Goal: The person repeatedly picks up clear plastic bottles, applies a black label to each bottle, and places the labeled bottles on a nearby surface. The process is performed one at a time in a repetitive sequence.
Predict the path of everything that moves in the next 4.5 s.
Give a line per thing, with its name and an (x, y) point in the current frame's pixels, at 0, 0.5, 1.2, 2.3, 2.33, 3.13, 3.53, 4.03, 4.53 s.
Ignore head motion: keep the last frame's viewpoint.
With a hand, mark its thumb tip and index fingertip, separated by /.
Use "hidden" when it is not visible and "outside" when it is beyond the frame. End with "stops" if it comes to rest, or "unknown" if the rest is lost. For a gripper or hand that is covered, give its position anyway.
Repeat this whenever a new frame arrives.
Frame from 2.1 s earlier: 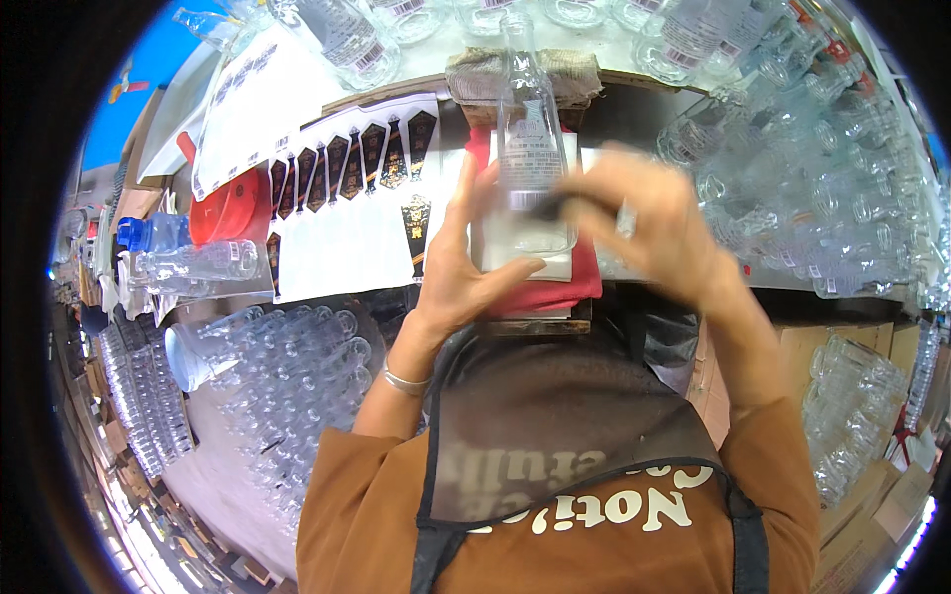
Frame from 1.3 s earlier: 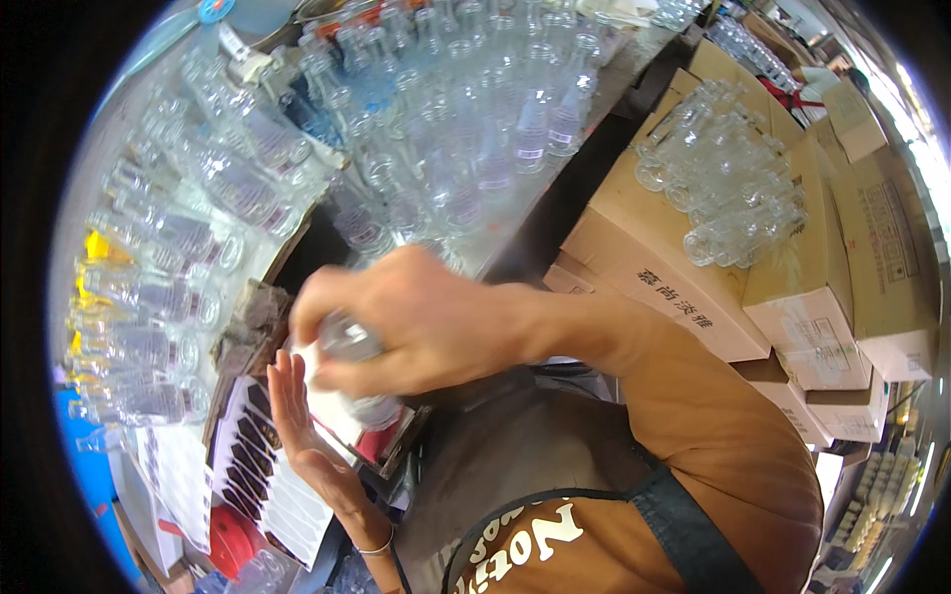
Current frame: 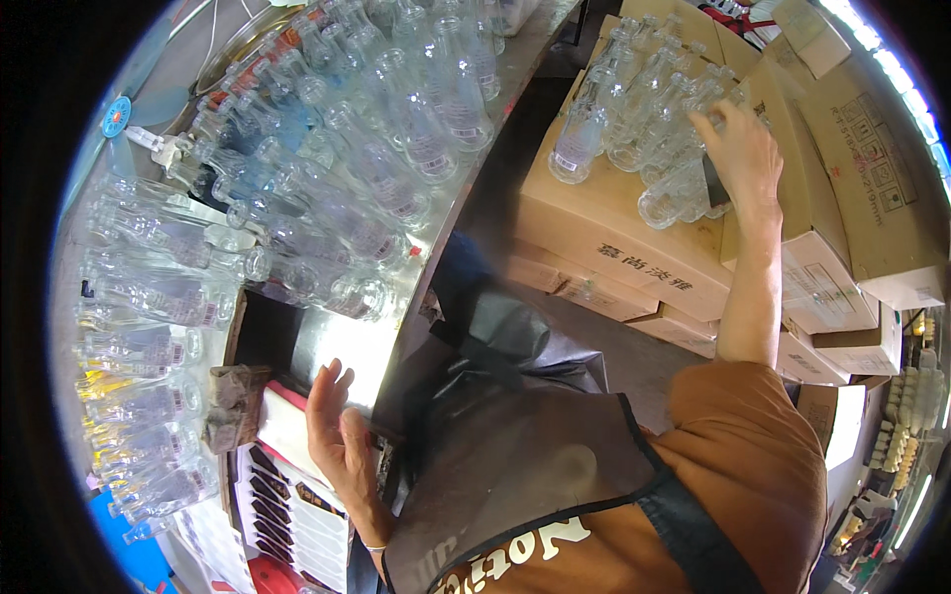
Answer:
black scraper card: (716, 181) (587, 280) (348, 436) (382, 386) (382, 386) (364, 381) (301, 397) (307, 402) (298, 405)
clear bottle: hidden (483, 315) (263, 425) (271, 426) (271, 426) (271, 426) (275, 417) stops
black tie-shaped label: (311, 498) (311, 498) (311, 498) (337, 529) (335, 529) (257, 451) (264, 434) stops
left hand: (349, 404)/(325, 366) (401, 418)/(335, 358) (294, 441)/(263, 440) (356, 547)/(346, 547) (355, 550)/(349, 551) (301, 467)/(293, 478) (294, 436)/(246, 424) (289, 441)/(239, 429) (278, 430)/(232, 418)
right hand: (688, 118)/(708, 109) (499, 241)/(490, 221) (324, 443)/(283, 419) (331, 373)/(319, 363) (331, 372)/(320, 363) (312, 370)/(303, 359) (233, 405)/(252, 391) (245, 413)/(257, 390) (236, 413)/(253, 393)

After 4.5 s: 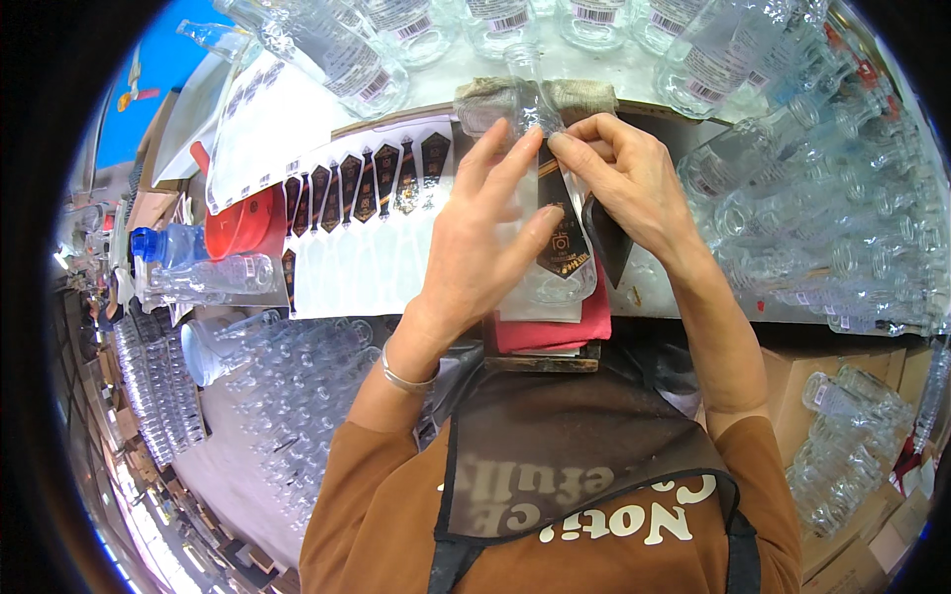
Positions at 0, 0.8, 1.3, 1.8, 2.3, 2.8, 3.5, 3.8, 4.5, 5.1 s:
black scraper card: (606, 241) (630, 334) (620, 328) (617, 328) (619, 326) (646, 220) (553, 271) (602, 212) (601, 210) (613, 204)
left hand: (554, 215)/(538, 133) (538, 255)/(503, 183) (533, 243)/(506, 178) (536, 241)/(510, 179) (540, 243)/(511, 179) (545, 247)/(513, 183) (478, 192)/(482, 161) (520, 119)/(544, 141) (513, 123)/(547, 158) (511, 128)/(545, 152)
right hand: (553, 141)/(566, 146) (585, 252)/(578, 219) (575, 241)/(579, 205) (570, 242)/(579, 206) (575, 241)/(578, 208) (666, 180)/(645, 172) (568, 273)/(537, 258) (558, 124)/(571, 154) (550, 127)/(565, 150) (595, 124)/(580, 143)

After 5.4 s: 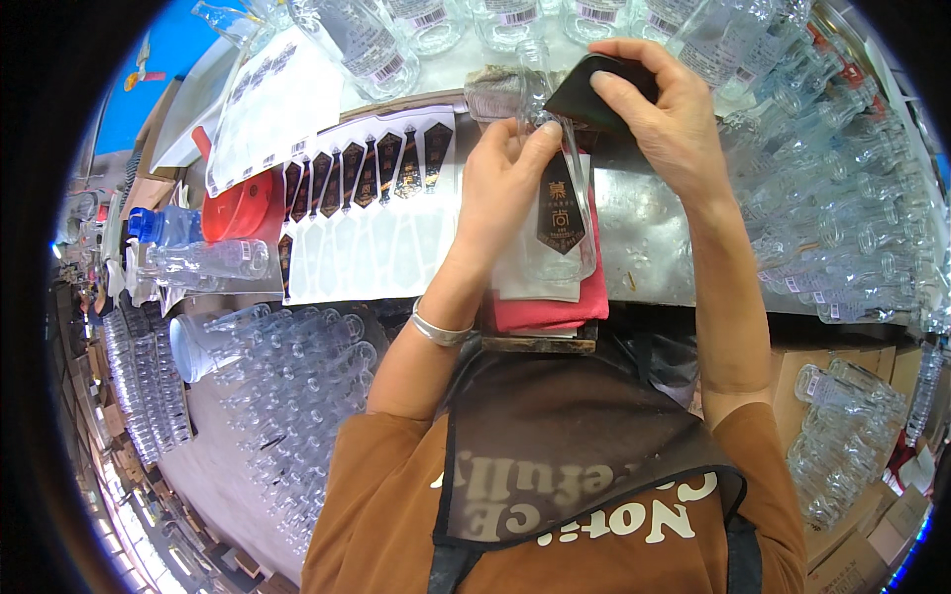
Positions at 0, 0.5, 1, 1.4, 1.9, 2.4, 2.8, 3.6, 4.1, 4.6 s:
black scraper card: (594, 92) (568, 83) (600, 74) (585, 108) (598, 107) (544, 260) (546, 260) (618, 306) (562, 256) (633, 327)
black tie-shaped label: (559, 196) (559, 198) (559, 193) (557, 195) (558, 192) (565, 170) (556, 167) (551, 191) (555, 174) (562, 175)
left hand: (546, 120)/(545, 136) (552, 121)/(551, 143) (527, 100)/(545, 139) (531, 107)/(549, 132) (525, 99)/(570, 119) (532, 282)/(485, 182) (563, 281)/(498, 174) (553, 280)/(500, 177) (555, 280)/(485, 181) (566, 276)/(506, 176)
right hand: (599, 76)/(594, 56) (569, 67)/(558, 39) (605, 60)/(607, 32) (588, 95)/(601, 68) (601, 94)/(614, 64) (564, 249)/(546, 224) (553, 256)/(533, 238) (618, 308)/(609, 283) (570, 260)/(551, 242) (605, 229)/(590, 213)

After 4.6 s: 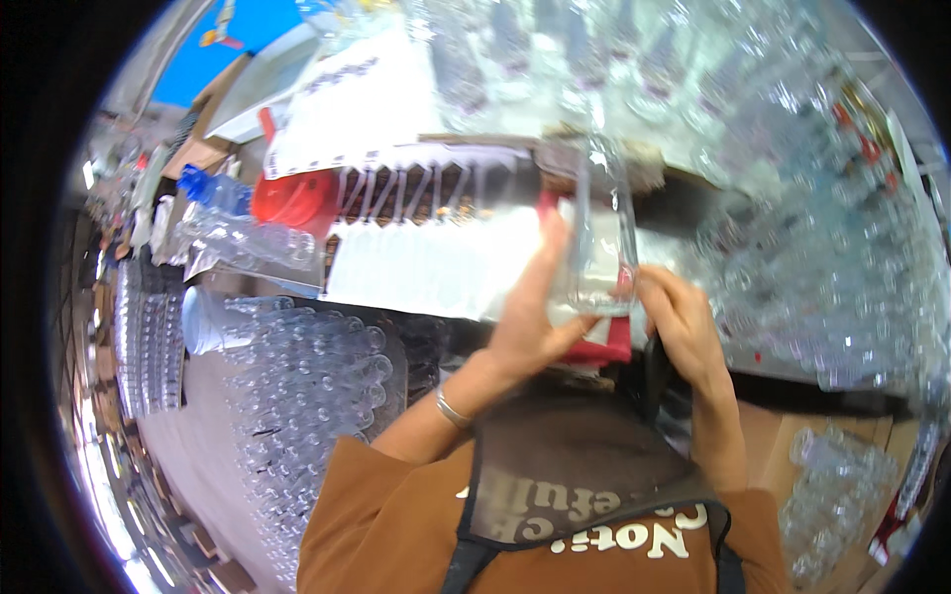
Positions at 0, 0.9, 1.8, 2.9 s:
black scraper card: (651, 371) (681, 367) hidden (640, 326)
clear bottle: (600, 226) (619, 237) (596, 217) (591, 231)
clear barcode label: hidden (412, 98) (607, 237) (595, 239)
left hand: (598, 319)/(562, 223) (432, 132)/(409, 106) (592, 318)/(611, 252) (590, 261)/(598, 205)
right hand: (639, 282)/(626, 267) (666, 290)/(671, 267) (606, 320)/(629, 250) (611, 247)/(615, 222)

